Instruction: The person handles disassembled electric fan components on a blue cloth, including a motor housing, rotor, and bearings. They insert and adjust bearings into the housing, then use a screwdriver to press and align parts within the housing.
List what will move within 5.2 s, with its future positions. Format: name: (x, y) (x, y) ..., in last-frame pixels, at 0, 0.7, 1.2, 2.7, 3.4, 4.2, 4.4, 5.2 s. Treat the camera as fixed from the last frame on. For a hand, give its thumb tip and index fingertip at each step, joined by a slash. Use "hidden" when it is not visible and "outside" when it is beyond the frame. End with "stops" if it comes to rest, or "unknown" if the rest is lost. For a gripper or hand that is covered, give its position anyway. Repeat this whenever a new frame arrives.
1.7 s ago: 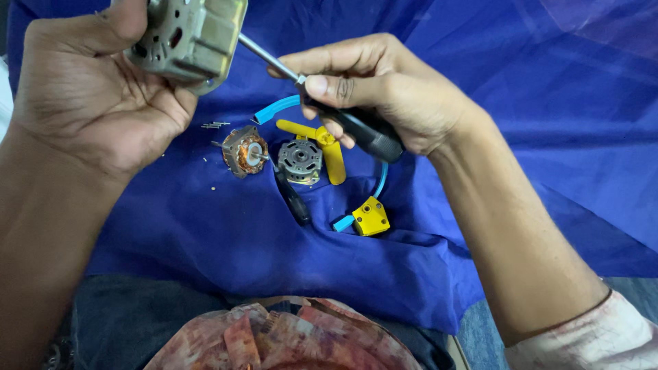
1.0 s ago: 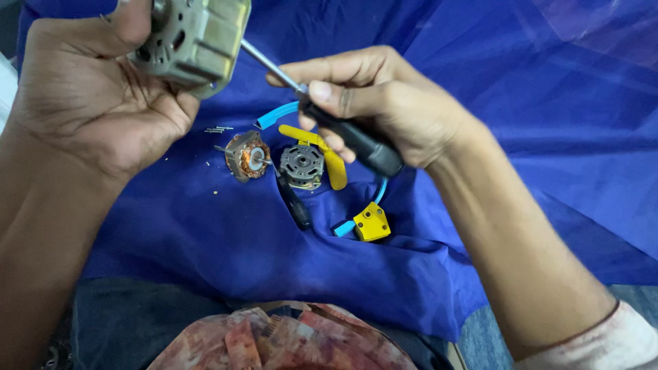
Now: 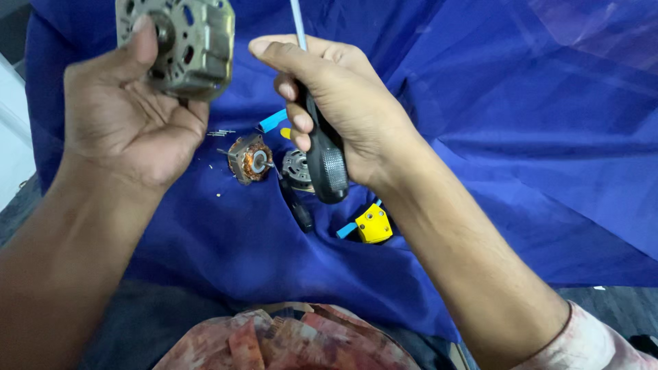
large metal motor housing cover: (177, 41) (222, 47) (218, 33) (243, 45) (251, 41) (238, 39) (222, 46) (157, 47)
large black-handled screwdriver: (314, 106) (319, 108) (319, 110) (321, 111) (323, 114) (315, 114) (313, 114) (323, 83)
left hand: (142, 23)/(160, 11) (206, 6)/outside (234, 29)/outside (235, 76)/(226, 41) (216, 15)/outside outside unknown
right hand: (262, 47)/(249, 54) (261, 31)/(276, 65) (278, 33)/(265, 56) (256, 26)/(276, 35) (268, 21)/(295, 30) (259, 16)/(273, 28) (242, 20)/(258, 33) (279, 43)/(294, 66)

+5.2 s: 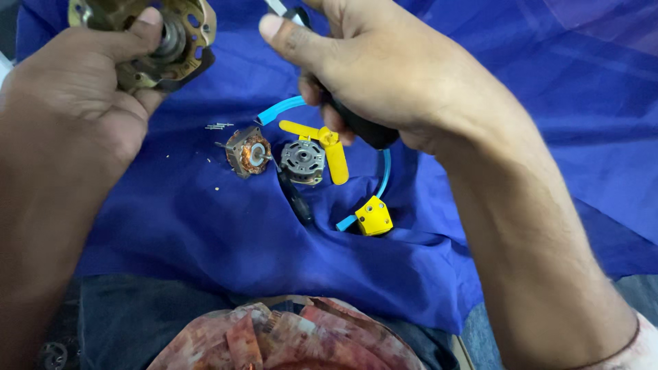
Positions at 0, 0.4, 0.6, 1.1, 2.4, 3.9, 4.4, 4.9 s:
large metal motor housing cover: (149, 36) (140, 22) (145, 23) (138, 18) (143, 29) (213, 31) (193, 30) (206, 39)
large black-handled screwdriver: (321, 72) (282, 39) (285, 42) (291, 31) (268, 96) (303, 46) (299, 46) (305, 50)
left hand: (147, 9)/(147, 7) outside outside (73, 12)/(80, 0) (126, 5)/(115, 1) (211, 1)/outside outside (214, 11)/(211, 9)
right hand: (274, 29)/(291, 54) (276, 56)/(285, 30) (281, 53)/(290, 28) (289, 46)/(289, 22) (245, 101)/(268, 129) (232, 10)/(253, 38) (226, 5)/(257, 37) (228, 10)/(259, 29)

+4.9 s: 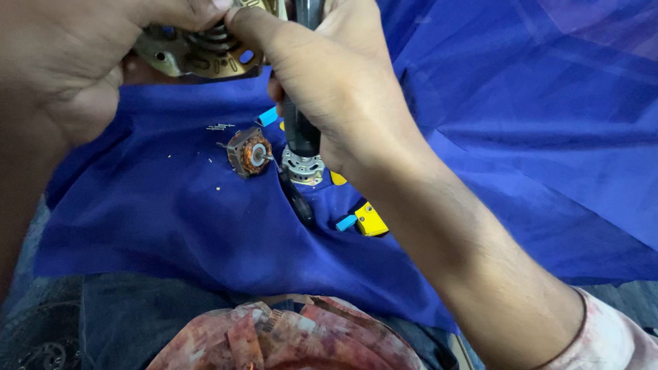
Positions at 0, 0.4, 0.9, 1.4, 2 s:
large black-handled screwdriver: (304, 46) (310, 43) (310, 42) (311, 54) (314, 57)
left hand: (213, 7)/(210, 5) outside outside outside/(231, 6) outside
right hand: (228, 6)/(258, 25) outside/(263, 10) (240, 7)/(258, 27) (242, 11)/(257, 30) (242, 2)/(250, 15)

